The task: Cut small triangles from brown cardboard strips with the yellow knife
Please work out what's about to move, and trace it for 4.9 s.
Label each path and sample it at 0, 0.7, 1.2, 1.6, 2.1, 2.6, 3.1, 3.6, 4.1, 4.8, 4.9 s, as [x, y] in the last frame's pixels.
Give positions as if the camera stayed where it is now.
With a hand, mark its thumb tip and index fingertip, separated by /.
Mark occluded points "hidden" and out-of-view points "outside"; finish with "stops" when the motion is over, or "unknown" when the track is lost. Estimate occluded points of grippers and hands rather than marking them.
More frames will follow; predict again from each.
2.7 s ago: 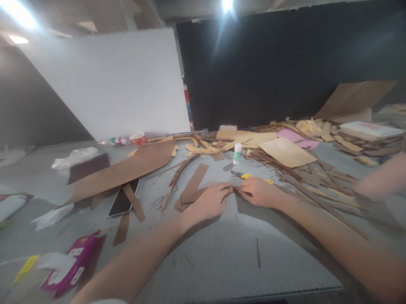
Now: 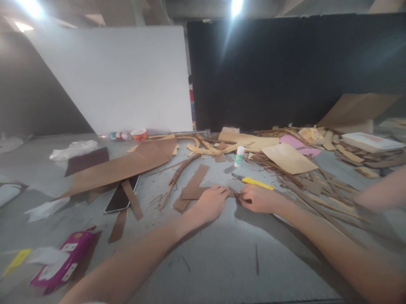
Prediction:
brown cardboard strip: [204, 190] [204, 191] [203, 192] [202, 193] [236, 233] [219, 235] [237, 217] [236, 185] [233, 181] stops
yellow utility knife: [253, 182] [253, 182] [253, 182] [253, 182] [251, 181] [251, 172] [255, 167] [259, 164] [245, 182] [231, 198] [231, 198]
left hand: [226, 199]/[231, 197] [223, 204]/[234, 197] [224, 203]/[234, 195] [222, 203]/[232, 195] [220, 200]/[220, 204] [220, 196]/[231, 195] [215, 195]/[226, 186] [213, 201]/[221, 192] [217, 206]/[223, 196] [219, 203]/[222, 191] [219, 202]/[222, 192]
right hand: [240, 200]/[247, 207] [239, 199]/[247, 207] [241, 199]/[250, 208] [243, 193]/[249, 202] [249, 184]/[249, 180] [255, 176]/[248, 174] [259, 170]/[255, 170] [262, 168]/[258, 171] [246, 187]/[240, 176] [237, 209]/[229, 193] [237, 209]/[229, 193]

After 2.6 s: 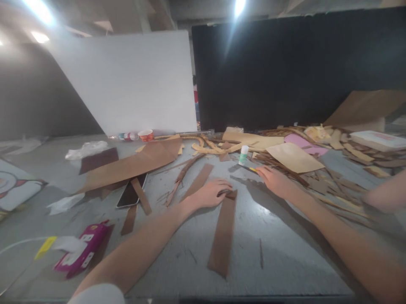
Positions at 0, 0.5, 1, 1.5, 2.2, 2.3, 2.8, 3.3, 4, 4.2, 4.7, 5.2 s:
brown cardboard strip: [224, 231] [241, 214] [240, 183] [237, 180] [240, 178] stops
yellow utility knife: [255, 171] [259, 165] [263, 163] [249, 180] [236, 195] [236, 195] [235, 195] [235, 195] [237, 193] [237, 194] [236, 191] [239, 195]
left hand: [225, 193]/[235, 193] [220, 193]/[231, 184] [218, 198]/[225, 190] [222, 203]/[227, 194] [223, 200]/[226, 189] [224, 200]/[226, 190] [224, 199]/[227, 192] [224, 199]/[227, 191] [223, 197]/[227, 191] [224, 197]/[227, 192] [225, 198]/[228, 193] [224, 199]/[226, 196]
right hand: [259, 175]/[253, 173] [263, 168]/[259, 168] [266, 166]/[262, 169] [250, 185]/[244, 174] [241, 206]/[233, 190] [241, 206]/[233, 190] [243, 205]/[234, 189] [242, 204]/[233, 189] [243, 199]/[233, 186] [244, 199]/[233, 186] [246, 202]/[235, 188] [254, 209]/[242, 196]

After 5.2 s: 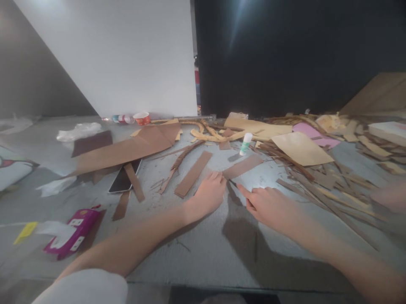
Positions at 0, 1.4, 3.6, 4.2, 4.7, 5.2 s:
brown cardboard strip: [240, 169] [233, 183] [266, 215] [264, 214] [268, 214] [262, 217]
yellow utility knife: [237, 187] [252, 166] stops
left hand: [221, 189]/[223, 185] [226, 187]/[225, 178] [236, 189]/[235, 188] [237, 189]/[228, 196] [235, 187]/[227, 194] [236, 187]/[229, 192]
right hand: [251, 201]/[239, 187] [234, 185]/[238, 179] [233, 196]/[236, 203] [232, 191]/[237, 200] [234, 191]/[237, 199] [229, 196]/[234, 205]

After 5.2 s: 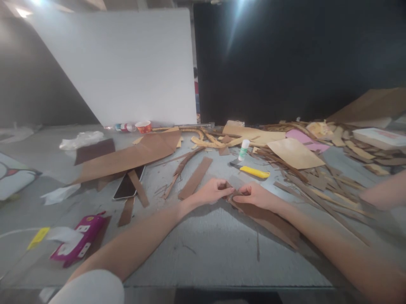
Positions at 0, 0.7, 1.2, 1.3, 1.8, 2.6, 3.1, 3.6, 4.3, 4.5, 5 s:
brown cardboard strip: [263, 218] [262, 218] [263, 219] [264, 219] [255, 218] [225, 209] [223, 208] [224, 208] [227, 186] stops
small cardboard triangle: [227, 186] [226, 185] hidden hidden hidden [181, 175] stops
left hand: [237, 190]/[231, 196] [236, 191]/[230, 196] [202, 163]/[198, 168] [192, 164]/[188, 170] [180, 171]/[183, 161] [245, 194]/[246, 198] [241, 196]/[243, 198] [242, 197]/[246, 198] [216, 167]/[222, 174] [226, 173]/[228, 176] [231, 178]/[230, 179]

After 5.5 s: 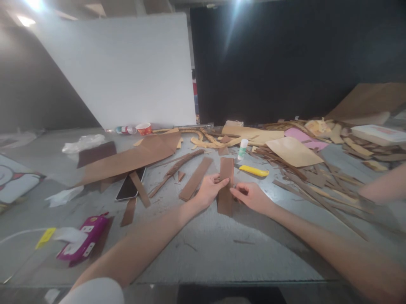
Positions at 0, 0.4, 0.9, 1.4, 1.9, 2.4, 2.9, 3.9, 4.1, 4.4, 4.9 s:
brown cardboard strip: [226, 186] [229, 195] [230, 196] [235, 185] [229, 184] [218, 183] [218, 184] [217, 183] [217, 184] [214, 184] [213, 185]
left hand: [231, 180]/[229, 181] [239, 192]/[233, 194] [237, 187]/[238, 189] [241, 196]/[244, 198] [230, 188]/[231, 182] [225, 192]/[234, 188] [225, 192]/[235, 188] [223, 194]/[236, 190] stops
right hand: [230, 188]/[239, 200] [240, 173]/[244, 186] [241, 172]/[246, 185] [246, 169]/[247, 174] [241, 175]/[241, 180] [241, 179]/[239, 180] [240, 188]/[240, 191] [243, 190]/[241, 196] [244, 190]/[241, 196] stops

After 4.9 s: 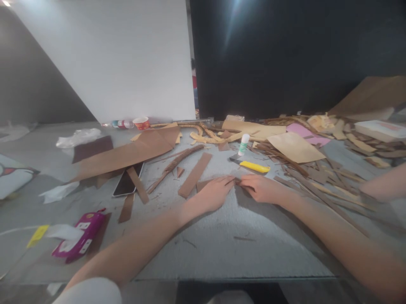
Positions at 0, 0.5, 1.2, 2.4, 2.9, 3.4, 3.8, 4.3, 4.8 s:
brown cardboard strip: [213, 181] [213, 181] [214, 182] [218, 181] [218, 180] [216, 179] [215, 179] [216, 178] [223, 212]
right hand: [245, 186]/[243, 194] [238, 185]/[237, 186] [245, 183]/[251, 193] unknown

